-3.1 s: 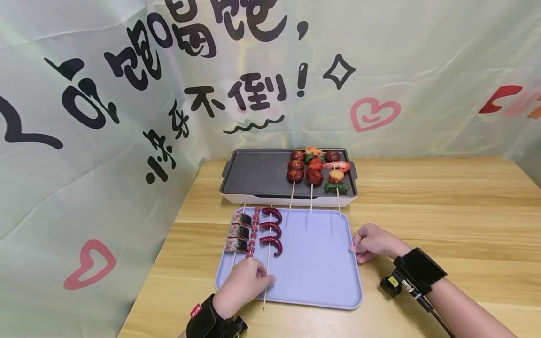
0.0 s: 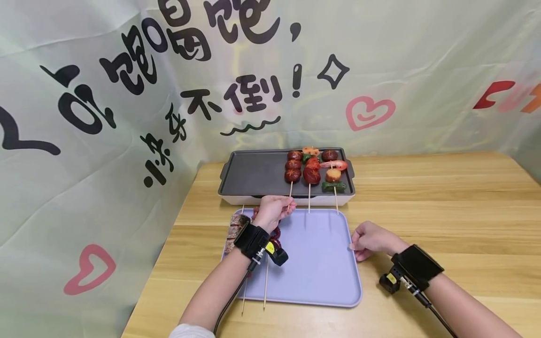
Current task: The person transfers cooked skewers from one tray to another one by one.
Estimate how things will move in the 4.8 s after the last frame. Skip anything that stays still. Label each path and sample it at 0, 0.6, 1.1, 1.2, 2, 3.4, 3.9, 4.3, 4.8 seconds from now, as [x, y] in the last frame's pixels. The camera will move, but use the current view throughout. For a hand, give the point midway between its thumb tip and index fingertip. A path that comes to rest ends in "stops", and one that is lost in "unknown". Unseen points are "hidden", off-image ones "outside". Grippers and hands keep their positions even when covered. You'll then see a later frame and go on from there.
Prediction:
three-mushroom skewer: [292, 174] [284, 178] [284, 194] [284, 195] [283, 224] [288, 241] stops
left hand: [298, 200] [294, 211] [295, 233] [295, 235] [292, 271] [296, 285] [297, 287] [295, 290] [294, 291]

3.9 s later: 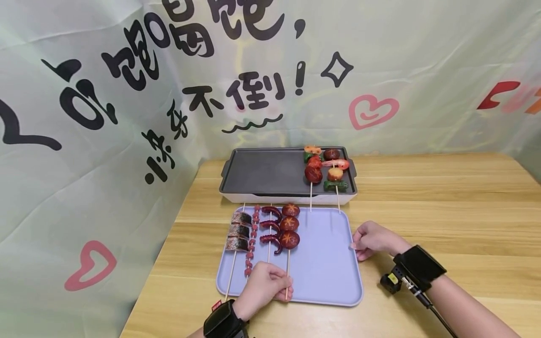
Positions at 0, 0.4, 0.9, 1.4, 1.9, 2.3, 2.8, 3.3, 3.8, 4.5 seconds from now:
left hand: [298, 286] [296, 289] [295, 290] [268, 252] [225, 251] [227, 260] stops
right hand: [358, 250] [358, 250] [358, 250] [358, 250] [357, 250] [358, 250] [358, 250] [344, 210] [323, 199] [315, 200]

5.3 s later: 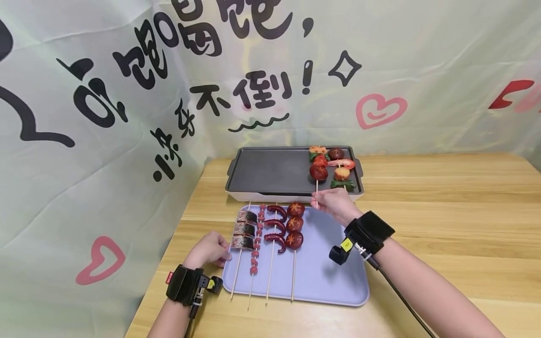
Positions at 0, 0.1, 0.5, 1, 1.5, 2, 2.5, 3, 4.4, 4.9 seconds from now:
mixed vegetable skewer with lotus root: [319, 172] [318, 172] [319, 170] [322, 174] [323, 193] [323, 223] [323, 242] [320, 244] [316, 246] [316, 246]
right hand: [319, 197] [319, 196] [322, 197] [326, 209] [329, 235] [331, 273] [329, 294] [326, 294] [317, 292] [322, 284]

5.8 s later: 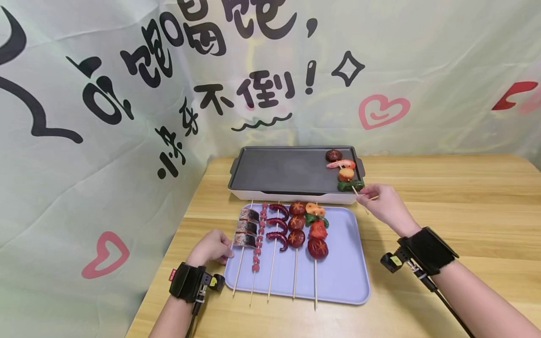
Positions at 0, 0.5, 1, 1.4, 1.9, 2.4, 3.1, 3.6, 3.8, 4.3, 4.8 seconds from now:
shrimp, scallop and pepper skewer: [347, 175] [346, 175] [346, 175] [345, 175] [348, 172] [349, 180] [351, 216] [351, 235] [351, 243] [349, 246] [346, 244]
right hand: [365, 197] [363, 201] [361, 200] [359, 201] [358, 199] [360, 215] [364, 262] [365, 287] [365, 294] [358, 295] [353, 291]

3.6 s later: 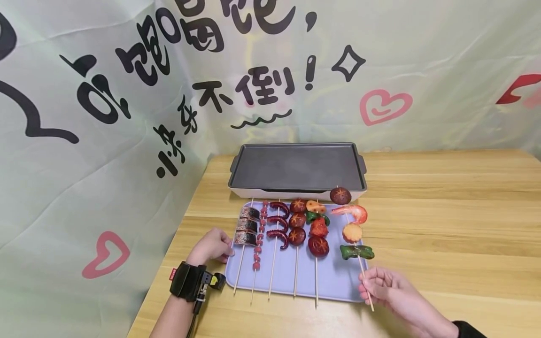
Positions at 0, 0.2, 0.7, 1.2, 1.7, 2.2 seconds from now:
shrimp, scallop and pepper skewer: [353, 234] [352, 241] [350, 245] [347, 242] stops
right hand: [367, 286] [366, 293] [360, 293] [354, 289] stops

